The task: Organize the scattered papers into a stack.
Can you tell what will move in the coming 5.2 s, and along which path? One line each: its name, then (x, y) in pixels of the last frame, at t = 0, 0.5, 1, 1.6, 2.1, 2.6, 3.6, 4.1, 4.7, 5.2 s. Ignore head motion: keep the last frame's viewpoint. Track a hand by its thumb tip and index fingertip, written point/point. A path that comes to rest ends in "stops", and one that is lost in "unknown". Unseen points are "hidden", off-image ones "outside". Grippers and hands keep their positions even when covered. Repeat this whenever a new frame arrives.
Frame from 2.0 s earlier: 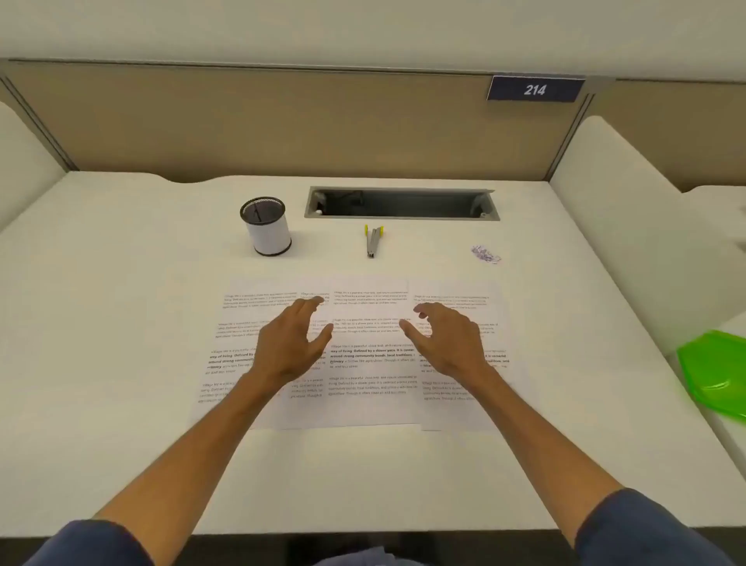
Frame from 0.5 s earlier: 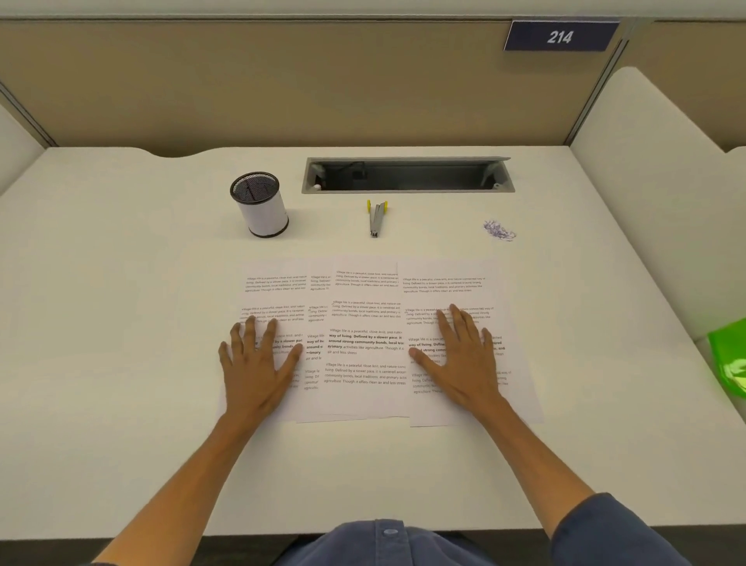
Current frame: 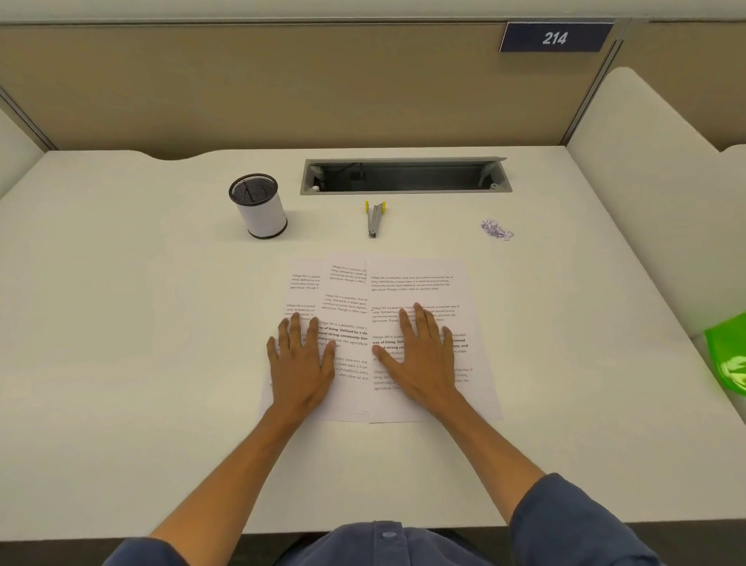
stack of printed white papers: (375, 336) (374, 335) (372, 335) (373, 338) (373, 339) (371, 339) (374, 258) (378, 264) (376, 274) (328, 203)
left hand: (331, 342)/(313, 326) (320, 333)/(283, 318) (344, 333)/(298, 321) (350, 332)/(318, 318) (339, 324)/(329, 322) (340, 324)/(346, 315) (331, 227)/(332, 208) (339, 226)/(342, 210) (347, 239)/(346, 214) (281, 200)/(271, 186)
right hand: (377, 344)/(406, 308) (397, 326)/(439, 301) (397, 331)/(447, 312) (383, 333)/(431, 314) (383, 333)/(432, 313) (398, 323)/(433, 308) (405, 224)/(410, 211) (411, 224)/(416, 214) (406, 232)/(412, 218) (426, 264)/(428, 254)

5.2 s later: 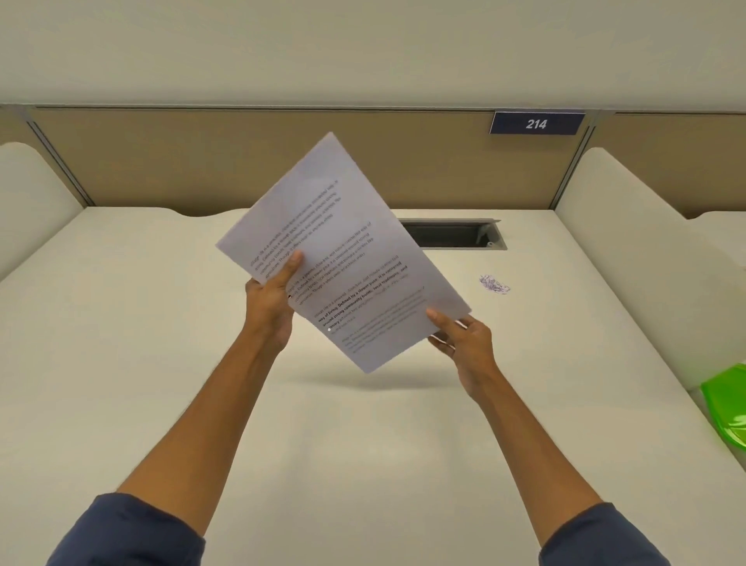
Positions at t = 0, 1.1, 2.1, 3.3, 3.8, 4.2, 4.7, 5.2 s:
stack of printed white papers: (343, 259) (363, 309) (368, 323) (375, 291) (374, 308) (374, 300) (375, 332) (373, 361)
left hand: (301, 256)/(294, 244) (306, 319)/(303, 307) (306, 318)/(308, 314) (342, 293)/(348, 287) (341, 311)/(346, 306) (341, 305)/(348, 301) (338, 311)/(344, 313) (337, 331)/(343, 329)
right hand: (429, 314)/(430, 305) (421, 333)/(424, 322) (438, 316)/(444, 307) (413, 291)/(406, 289) (404, 315)/(401, 313) (411, 310)/(405, 306) (414, 326)/(411, 321) (406, 355)/(404, 349)

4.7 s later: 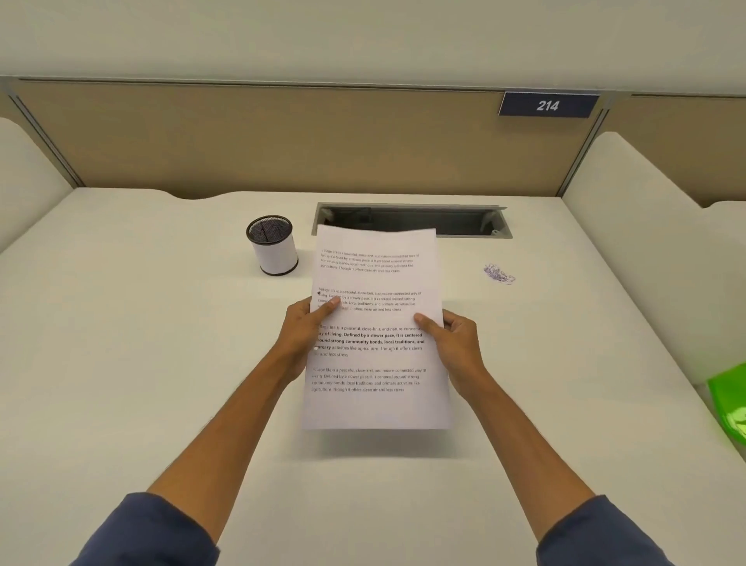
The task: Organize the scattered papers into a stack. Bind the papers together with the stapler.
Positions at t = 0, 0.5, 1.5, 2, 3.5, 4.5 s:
stack of printed white papers: (377, 323) (374, 353) (376, 364) (372, 362) (374, 357) (368, 356)
left hand: (338, 301)/(345, 303) (337, 321)/(344, 319) (335, 317)/(331, 320) (341, 304)/(335, 309) (345, 292)/(350, 295) (346, 279)/(354, 287)
right hand: (417, 318)/(414, 312) (408, 347)/(406, 341) (391, 269)/(402, 269) (368, 249)/(389, 257) (378, 258)/(381, 256) (384, 221)/(377, 242)

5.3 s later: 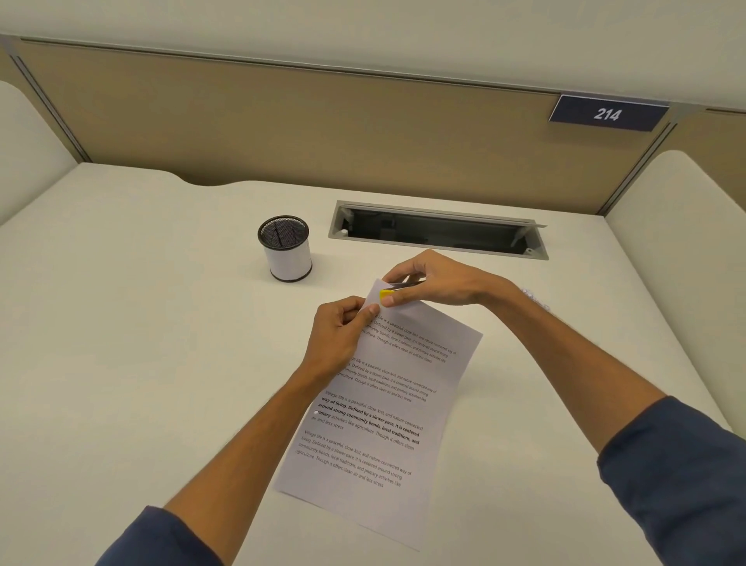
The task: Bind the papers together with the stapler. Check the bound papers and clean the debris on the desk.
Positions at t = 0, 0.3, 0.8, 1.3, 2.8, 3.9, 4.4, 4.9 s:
small grey and yellow stapler: (401, 287) (398, 286) (393, 282) (392, 280) (407, 276) stops
left hand: (375, 305)/(382, 311) (377, 303)/(384, 308) (374, 300)/(381, 306) (375, 298)/(381, 303) (367, 302)/(371, 303) (361, 303)/(364, 306) (364, 298)/(365, 301) (354, 280)/(363, 282)
right hand: (386, 295)/(378, 289) (381, 292)/(373, 294) (380, 288)/(370, 292) (375, 286)/(367, 290) (390, 272)/(411, 278) (401, 283)/(402, 297) (408, 305)/(406, 311) (454, 294)/(454, 301)

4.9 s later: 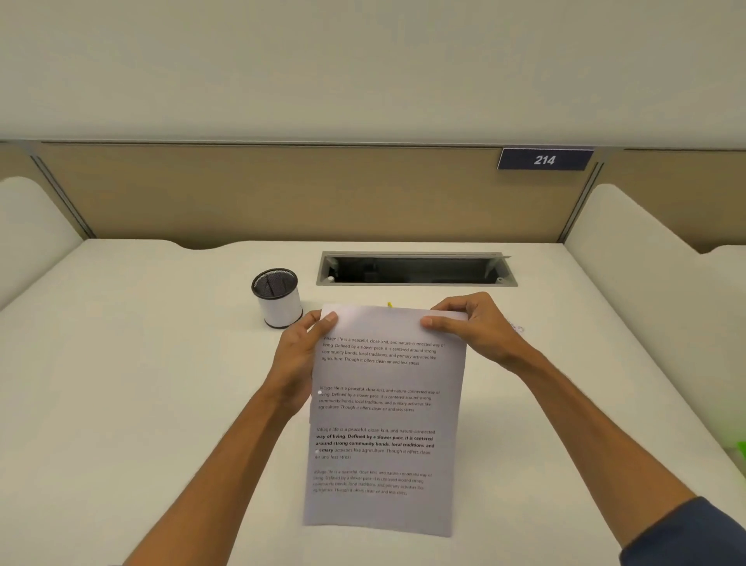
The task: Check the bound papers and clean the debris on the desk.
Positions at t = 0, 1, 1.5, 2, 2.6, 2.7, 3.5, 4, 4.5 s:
stack of printed white papers: (385, 418) (395, 388) (396, 389) (397, 363) (389, 358) (391, 363) (395, 342) (380, 332) (374, 284)
left hand: (337, 315)/(345, 317) (328, 280)/(337, 273) (330, 278)/(330, 290) (333, 269)/(331, 278) (328, 264)/(334, 266) (329, 264)/(334, 263) (351, 307)/(366, 298) (353, 298)/(372, 294) (373, 311)/(381, 260)
right hand: (424, 319)/(426, 326) (450, 276)/(464, 290) (451, 274)/(453, 279) (449, 267)/(452, 272) (437, 261)/(441, 267) (438, 258)/(441, 265) (455, 240)/(460, 245) (438, 249)/(479, 224) (388, 261)/(387, 246)

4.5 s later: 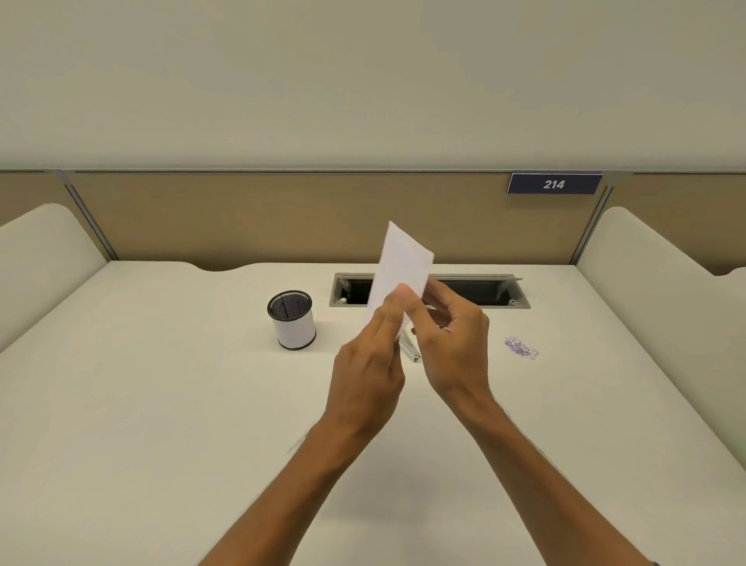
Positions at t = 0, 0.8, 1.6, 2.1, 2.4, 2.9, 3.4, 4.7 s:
stack of printed white papers: (390, 309) (418, 324) (406, 321) (402, 319) (403, 313) (393, 300) (385, 293) (412, 360)
left hand: (389, 335)/(397, 286) (445, 358)/(410, 287) (447, 360)/(407, 284) (445, 361)/(406, 291) (447, 362)/(409, 295) (442, 356)/(405, 298) (442, 357)/(404, 299) (412, 318)/(424, 283)
right hand: (405, 287)/(404, 273) (455, 276)/(440, 273) (467, 266)/(446, 259) (470, 262)/(449, 258) (472, 264)/(458, 262) (476, 271)/(454, 259) (492, 274)/(450, 259) (438, 283)/(435, 280)

